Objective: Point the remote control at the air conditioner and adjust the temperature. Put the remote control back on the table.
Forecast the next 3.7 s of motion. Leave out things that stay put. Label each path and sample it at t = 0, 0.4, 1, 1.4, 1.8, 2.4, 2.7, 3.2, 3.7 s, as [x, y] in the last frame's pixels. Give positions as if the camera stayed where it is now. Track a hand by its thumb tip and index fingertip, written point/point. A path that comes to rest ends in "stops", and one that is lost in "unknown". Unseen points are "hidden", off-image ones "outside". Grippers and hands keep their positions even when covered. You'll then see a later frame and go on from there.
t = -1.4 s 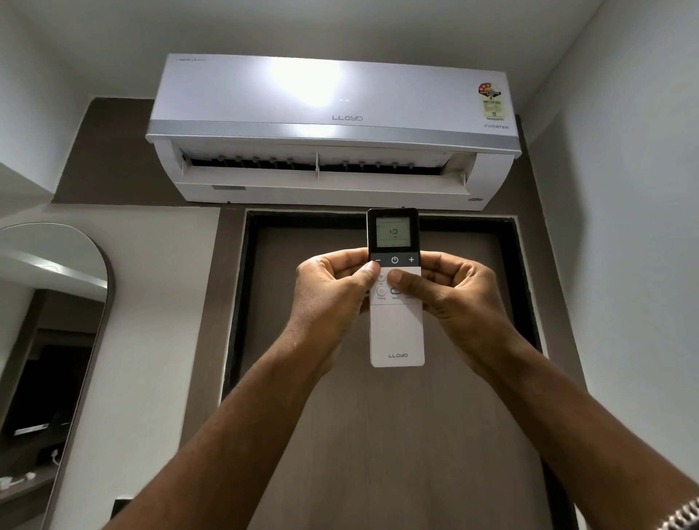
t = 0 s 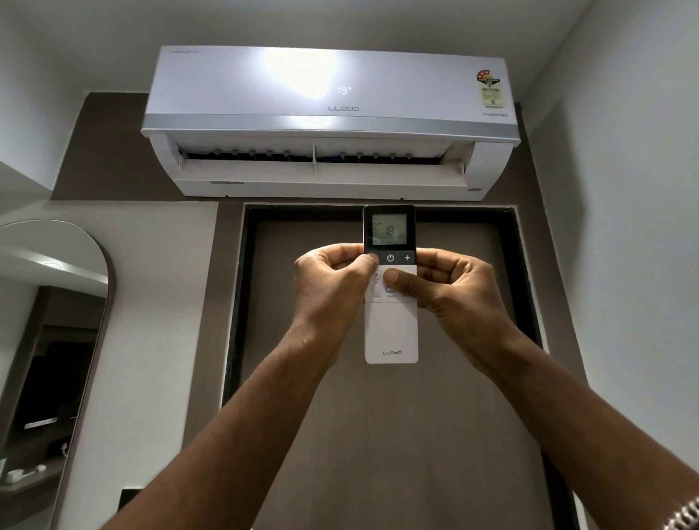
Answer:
white and black remote control: [391, 284] [386, 287] [387, 289] [388, 288] [388, 287] [389, 296] [403, 338] outside hidden
left hand: [372, 255]/[374, 254] [367, 257]/[371, 256] [368, 257]/[368, 257] [367, 258]/[370, 256] [368, 257]/[372, 257] [369, 265]/[372, 260] [387, 318]/[389, 307] outside unknown
right hand: [397, 279]/[395, 253] [390, 282]/[390, 256] [392, 284]/[394, 257] [395, 284]/[394, 258] [392, 281]/[393, 255] [391, 290]/[393, 264] [410, 341]/[407, 312] outside unknown

